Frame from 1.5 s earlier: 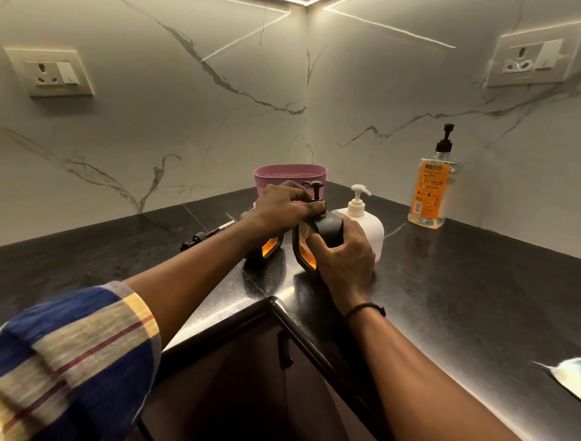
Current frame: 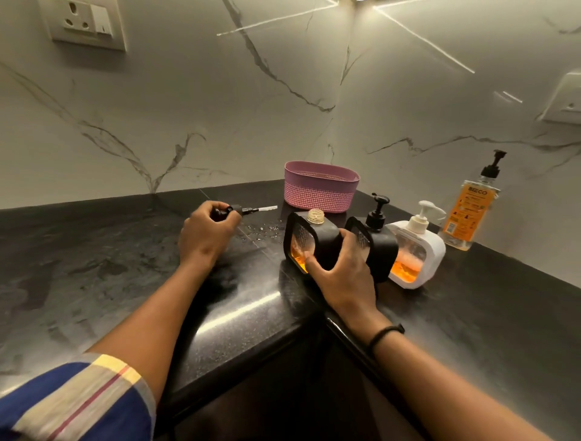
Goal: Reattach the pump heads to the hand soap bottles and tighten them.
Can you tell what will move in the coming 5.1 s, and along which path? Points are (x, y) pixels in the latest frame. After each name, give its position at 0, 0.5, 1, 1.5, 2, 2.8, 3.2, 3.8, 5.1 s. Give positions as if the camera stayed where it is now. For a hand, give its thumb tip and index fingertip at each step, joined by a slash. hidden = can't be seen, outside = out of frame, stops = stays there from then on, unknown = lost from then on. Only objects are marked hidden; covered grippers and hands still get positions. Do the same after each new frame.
black soap dispenser bottle: (311, 244) (315, 241) (312, 242) (314, 243) (310, 240) (315, 234) (315, 235) (312, 236) (310, 232)
black pump head with tube: (227, 213) (265, 155) (307, 172) (315, 193) (316, 196) (308, 209) (307, 213) (308, 213) (309, 225)
pink plastic basket: (320, 187) (320, 187) (320, 187) (320, 187) (320, 187) (320, 187) (320, 187) (320, 187) (330, 203)
left hand: (236, 211)/(229, 210) (268, 156)/(264, 154) (313, 184)/(306, 174) (329, 211)/(322, 198) (325, 209)/(323, 185) (320, 209)/(308, 207) (322, 215)/(309, 208) (316, 214)/(321, 204) (295, 190)/(298, 191)
right hand: (305, 250)/(333, 230) (316, 248)/(335, 223) (315, 250)/(333, 223) (316, 245)/(332, 224) (312, 240)/(327, 226) (309, 236)/(328, 241) (310, 235)/(328, 243) (307, 240)/(330, 234) (378, 208)/(378, 212)

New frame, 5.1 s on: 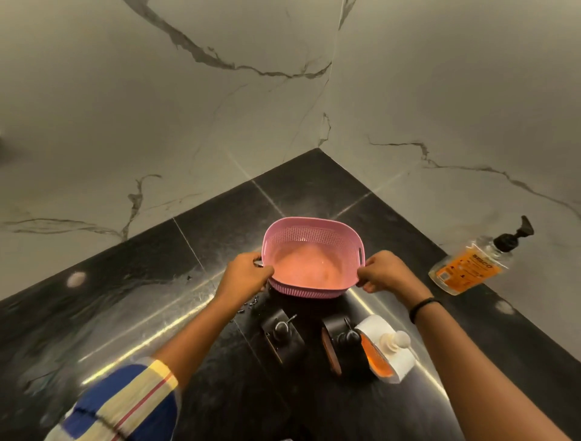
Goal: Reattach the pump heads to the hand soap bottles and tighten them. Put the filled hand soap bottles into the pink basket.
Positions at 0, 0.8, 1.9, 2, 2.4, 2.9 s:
black soap dispenser bottle: (282, 339) (277, 330) (308, 262) (308, 260) (316, 266) (318, 279)
black soap dispenser bottle: (343, 347) (342, 337) (335, 262) (335, 261) (339, 268) (339, 268)
black pump head with tube: (282, 328) (280, 322) (306, 246) (307, 245) (317, 248) (319, 254)
left hand: (269, 273)/(273, 268) (308, 330)/(254, 310) (322, 259)/(309, 259) (324, 258)/(307, 255) (322, 269)/(306, 250) (362, 362)/(345, 312)
right hand: (362, 278)/(361, 287) (332, 357)/(349, 344) (332, 265)/(336, 274) (329, 266)/(334, 275) (367, 317)/(378, 291) (374, 359)/(388, 330)

